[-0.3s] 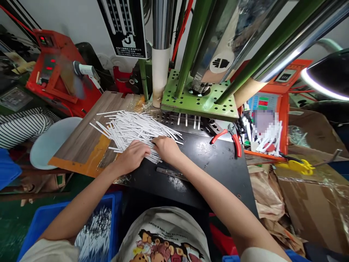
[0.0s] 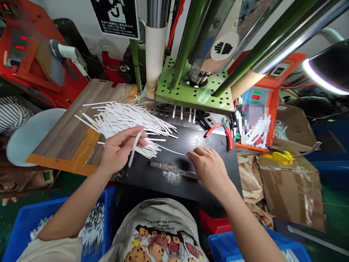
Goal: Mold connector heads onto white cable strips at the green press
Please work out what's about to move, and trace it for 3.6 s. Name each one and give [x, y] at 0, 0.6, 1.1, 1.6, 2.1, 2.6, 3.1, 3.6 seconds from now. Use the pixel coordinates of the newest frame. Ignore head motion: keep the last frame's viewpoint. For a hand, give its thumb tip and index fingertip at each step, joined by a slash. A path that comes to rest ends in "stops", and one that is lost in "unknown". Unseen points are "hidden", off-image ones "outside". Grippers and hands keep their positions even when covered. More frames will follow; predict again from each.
white cable strip: [135, 147] [173, 170] [179, 178] stops
white cable strip: [172, 151] [198, 179] stops
white cable strip: hidden hidden [152, 138] [167, 142] [249, 143] [153, 141] [66, 138] [66, 138]
white cable strip: hidden hidden hidden hidden hidden hidden [98, 189] [137, 157]
left hand: [138, 141]/[142, 130] [173, 170]/[173, 171] [155, 150]/[155, 152] [153, 148]/[153, 150] [160, 155]/[162, 155] [123, 173]/[135, 168] [114, 173]/[119, 170] [145, 154]/[147, 158]
right hand: [190, 157]/[188, 162] [185, 175]/[181, 175] [164, 141]/[163, 144] [185, 150]/[184, 152] [247, 155]/[243, 155] [119, 121]/[120, 127] [126, 138]/[128, 141] [172, 152]/[169, 153]

